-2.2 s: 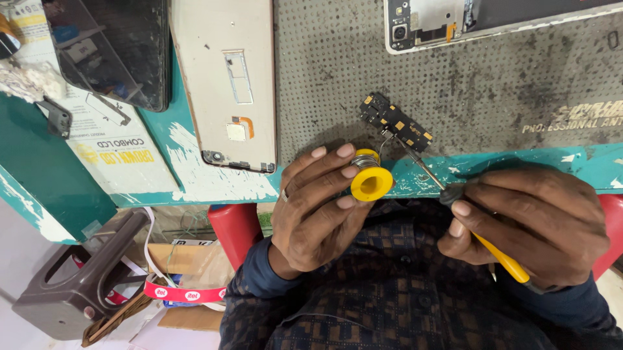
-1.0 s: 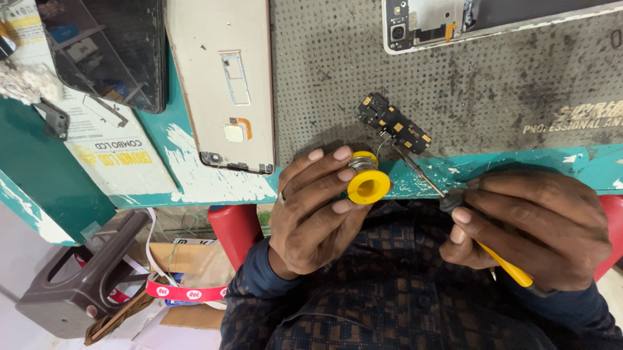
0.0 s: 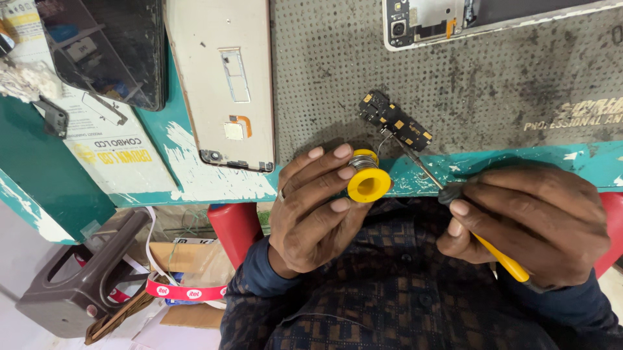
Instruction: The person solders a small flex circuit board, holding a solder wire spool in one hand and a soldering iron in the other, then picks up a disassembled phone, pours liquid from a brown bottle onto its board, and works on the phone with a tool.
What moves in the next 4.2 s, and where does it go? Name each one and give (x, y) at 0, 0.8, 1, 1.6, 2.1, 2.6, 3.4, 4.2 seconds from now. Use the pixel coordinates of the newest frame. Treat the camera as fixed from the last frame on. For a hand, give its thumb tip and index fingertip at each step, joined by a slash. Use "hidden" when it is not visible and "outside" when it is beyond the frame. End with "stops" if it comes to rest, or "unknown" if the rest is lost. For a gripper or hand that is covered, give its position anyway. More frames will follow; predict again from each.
yellow solder wire spool: (367, 179) (367, 179) (367, 180) (333, 167) (311, 122) stops
left hand: (374, 197)/(341, 204) (373, 197)/(340, 206) (373, 197)/(340, 205) (342, 185)/(285, 198) (318, 141)/(247, 147) (320, 140)/(247, 145) (320, 145)/(243, 149) (318, 147)/(240, 147)
right hand: (450, 209)/(453, 201) (448, 210)/(452, 202) (449, 209)/(451, 202) (463, 209)/(468, 199) (447, 204)/(453, 194) (445, 204)/(453, 193) (447, 204)/(453, 193) (444, 208)/(449, 197)

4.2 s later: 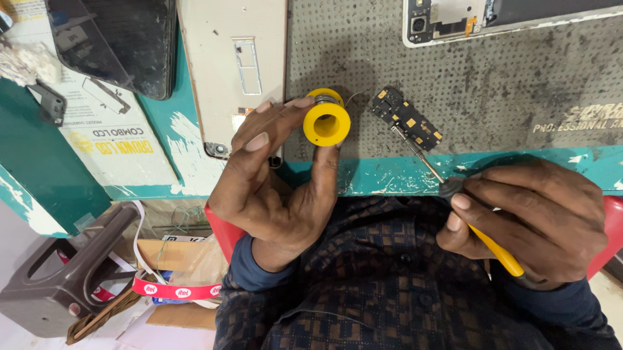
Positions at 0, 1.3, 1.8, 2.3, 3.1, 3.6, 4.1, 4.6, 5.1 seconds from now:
right hand: (449, 205)/(454, 195) (446, 209)/(454, 195) (451, 210)/(459, 195) (452, 211)/(456, 196) (455, 212)/(459, 200) (454, 212)/(457, 199) (451, 202)/(454, 184) (460, 211)/(461, 196) (452, 215)/(455, 202)

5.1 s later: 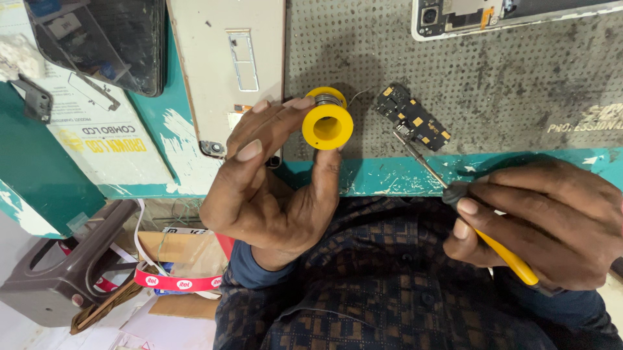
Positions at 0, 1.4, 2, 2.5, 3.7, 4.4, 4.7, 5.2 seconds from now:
yellow solder wire spool: (327, 121) (351, 131) (326, 122) outside stops
yellow-handled soldering iron: (456, 196) outside outside outside (418, 216) (426, 209) (423, 208) (423, 217)
small metal blade: hidden outside outside outside outside outside outside (498, 176)
left hand: (335, 142)/(258, 142) (348, 143)/(289, 160) (326, 133)/(232, 146) unknown
right hand: (457, 217)/(461, 204) outside outside outside outside outside outside (522, 209)/(536, 192)

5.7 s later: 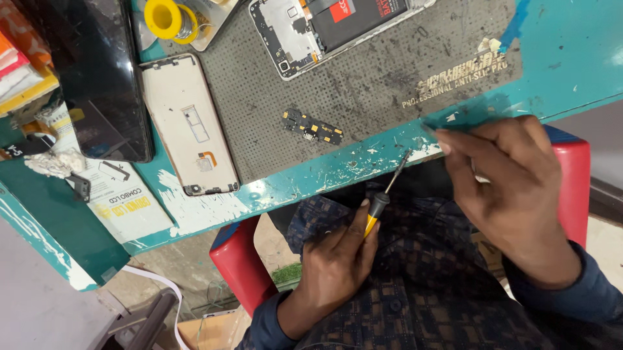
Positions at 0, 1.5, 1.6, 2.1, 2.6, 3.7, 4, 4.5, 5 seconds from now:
yellow-handled soldering iron: (379, 204) (372, 206) (371, 207) (370, 208) (372, 208) (368, 204) stops
small metal blade: (432, 131) (421, 145) (405, 153) (406, 151) (412, 143) (416, 147) (407, 152) (406, 149) (405, 145)
left hand: (374, 230)/(366, 200) (368, 225)/(369, 229) (366, 225)/(364, 241) (363, 221)/(354, 243) (372, 227)/(370, 218) (363, 226)/(352, 200) (363, 226)/(352, 199) (362, 226)/(353, 202) (363, 227)/(352, 205)
right hand: (454, 149)/(442, 129) (433, 157)/(428, 143) (424, 170)/(412, 155) (421, 166)/(413, 152) (430, 159)/(425, 145) (425, 158)/(422, 144) (421, 169)/(413, 150) stops

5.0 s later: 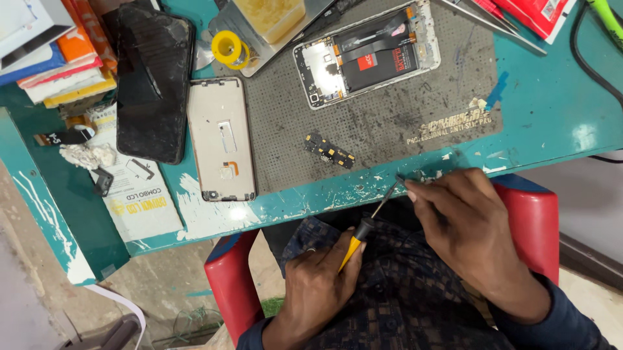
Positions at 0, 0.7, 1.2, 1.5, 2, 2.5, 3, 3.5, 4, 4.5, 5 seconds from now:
yellow-handled soldering iron: (364, 228) (361, 238) (360, 235) (359, 234) (354, 232) (361, 234) (362, 234) (360, 235) (358, 235) (357, 234) (352, 234)
small metal blade: (403, 181) (414, 179) (403, 185) (400, 189) (427, 176) (427, 181) (405, 182) (399, 176) (403, 175) (401, 175) (391, 184)
left hand: (360, 250)/(352, 229) (357, 256)/(346, 251) (354, 252)/(349, 243) (356, 254)/(348, 238) (353, 252)/(341, 243) (355, 251)/(350, 230) (352, 255)/(349, 233) (349, 256)/(347, 234) (352, 257)/(344, 234) (352, 252)/(343, 235) (348, 248)/(339, 257)
right hand: (416, 198)/(412, 181) (427, 198)/(426, 180) (416, 200)/(409, 181) (413, 212)/(405, 189) (437, 193)/(442, 161) (443, 200)/(444, 181) (416, 209)/(410, 186) (410, 206)/(403, 181) (414, 199)/(406, 179) (412, 201)/(406, 181) (408, 212)/(401, 191)

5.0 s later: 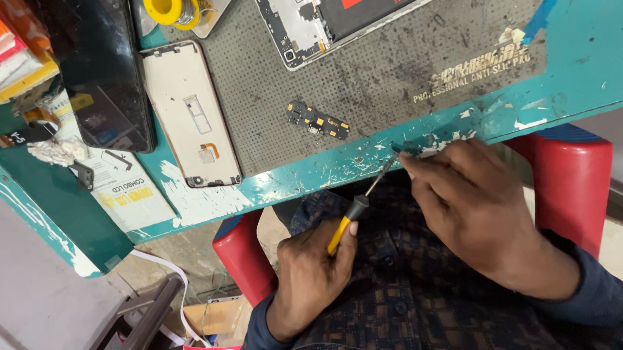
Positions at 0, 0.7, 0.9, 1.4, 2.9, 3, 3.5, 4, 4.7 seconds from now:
yellow-handled soldering iron: (356, 208) (351, 199) (346, 196) (342, 182) hidden hidden hidden (557, 179) (568, 30)
small black circuit board: (318, 120) (318, 120) (318, 120) (318, 120) (322, 123) (303, 136) (305, 141) (309, 157) (259, 146)
small metal blade: (398, 151) (537, 33) outside hidden hidden hidden hidden hidden hidden
left hand: (353, 224)/(343, 234) (343, 215)/(345, 221) (337, 213)/(344, 217) (350, 212)/(384, 209) (348, 149)/(225, 92) (300, 188)/(230, 86) (239, 159)/(303, 91) (238, 177)/(312, 95) (112, 203)/(246, 17)
right hand: (420, 182)/(409, 160) (490, 121)/(493, 111) (599, 60)/(606, 34) outside/(431, 334) (587, 153)/(556, 109) (580, 150)/(548, 103) (564, 146)/(535, 95) (561, 144)/(539, 89) (548, 106)/(594, 43)

